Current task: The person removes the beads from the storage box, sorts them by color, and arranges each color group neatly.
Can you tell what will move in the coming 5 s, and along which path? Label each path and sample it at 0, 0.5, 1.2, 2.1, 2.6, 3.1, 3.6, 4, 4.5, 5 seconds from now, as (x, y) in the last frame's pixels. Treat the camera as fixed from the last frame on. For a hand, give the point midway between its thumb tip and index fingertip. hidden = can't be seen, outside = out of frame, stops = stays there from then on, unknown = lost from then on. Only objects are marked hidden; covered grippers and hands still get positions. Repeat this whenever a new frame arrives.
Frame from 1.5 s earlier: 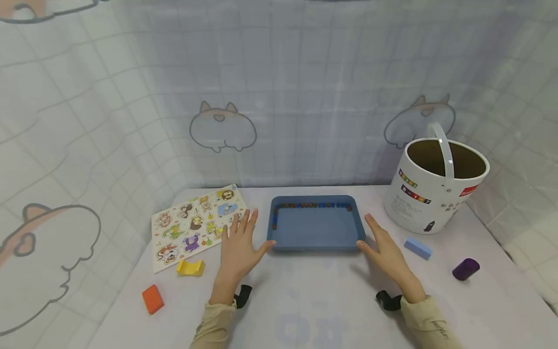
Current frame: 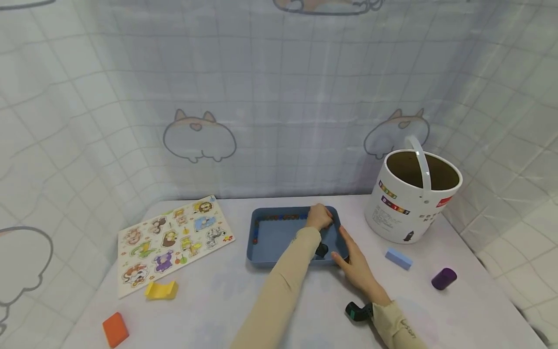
red-brown bead: hidden (333, 216) (332, 283) (333, 278) stops
blue bead: hidden hidden hidden hidden hidden hidden (326, 231) (337, 292) (339, 300) (339, 300)
left hand: (325, 221) (327, 219) (326, 287) (322, 221) (322, 213) (323, 223) (322, 232) (332, 294) (333, 293) (318, 211)

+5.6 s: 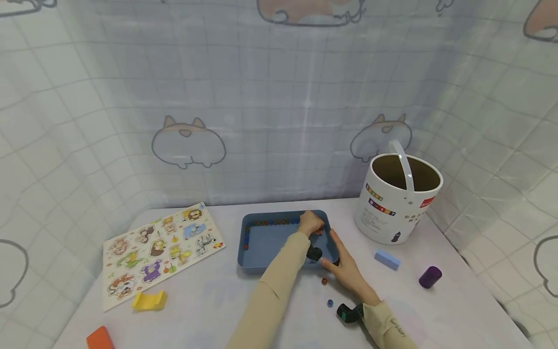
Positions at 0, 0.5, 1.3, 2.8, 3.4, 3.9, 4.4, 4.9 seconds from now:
blue bead: (319, 224) (320, 227) (319, 302) stops
blue bead: hidden hidden hidden hidden hidden hidden (309, 257) (307, 304)
left hand: (316, 227) (314, 227) (313, 304) (300, 219) (312, 227) (317, 228) (303, 262) (301, 310)

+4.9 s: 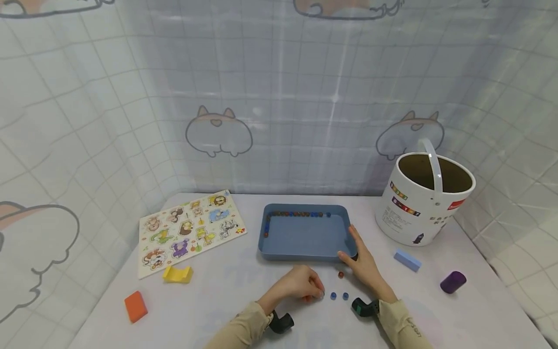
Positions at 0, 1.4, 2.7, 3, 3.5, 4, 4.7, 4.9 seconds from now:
blue bead: hidden hidden hidden hidden (327, 238) (339, 293) (339, 299) (339, 299)
left hand: (316, 298) (319, 209) (320, 223) (316, 225) (323, 241) (333, 294) (329, 302) (322, 306)

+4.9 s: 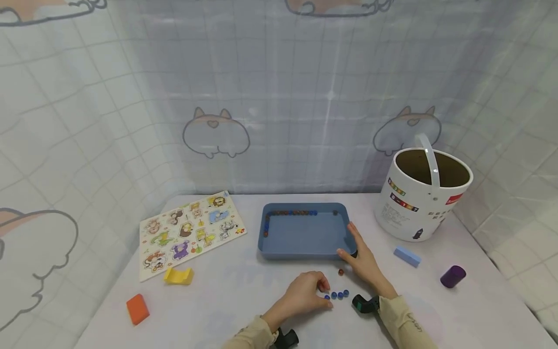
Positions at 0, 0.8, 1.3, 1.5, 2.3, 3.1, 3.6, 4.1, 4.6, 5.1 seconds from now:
dark brown bead: (335, 212) (335, 212) (335, 212) (335, 213) (336, 214) (332, 275) stops
left hand: (323, 304) (330, 279) (319, 213) (325, 214) (330, 215) (327, 279) (329, 275) (309, 215) (311, 210) (310, 215)

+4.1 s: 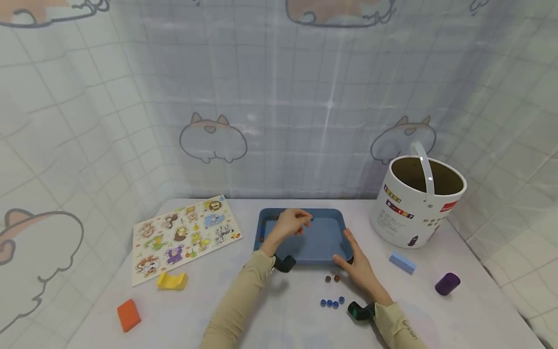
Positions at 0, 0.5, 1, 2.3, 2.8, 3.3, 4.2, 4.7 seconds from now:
blue bead: (311, 219) hidden hidden hidden hidden (323, 227) (315, 302) (314, 302)
left hand: (305, 220) (307, 215) (306, 220) (324, 223) (331, 228) (319, 226) (308, 308) (306, 226)

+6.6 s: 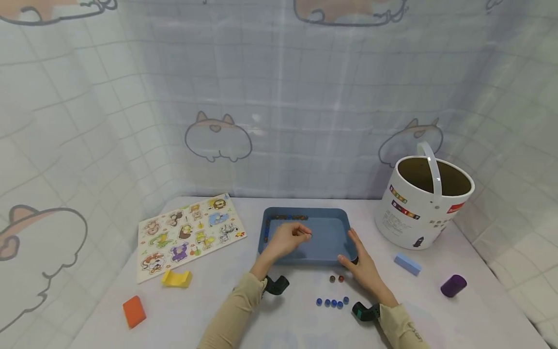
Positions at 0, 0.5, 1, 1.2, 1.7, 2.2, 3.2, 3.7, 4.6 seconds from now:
blue bead: (310, 236) (311, 289) (312, 303) stops
brown bead: (306, 218) (306, 218) (306, 218) (306, 218) (306, 218) (309, 225) (316, 241) (323, 278) (328, 280)
left hand: (303, 238) (305, 292) (306, 305) (305, 277) (299, 213) (299, 217) (312, 243) (317, 282) (324, 281)

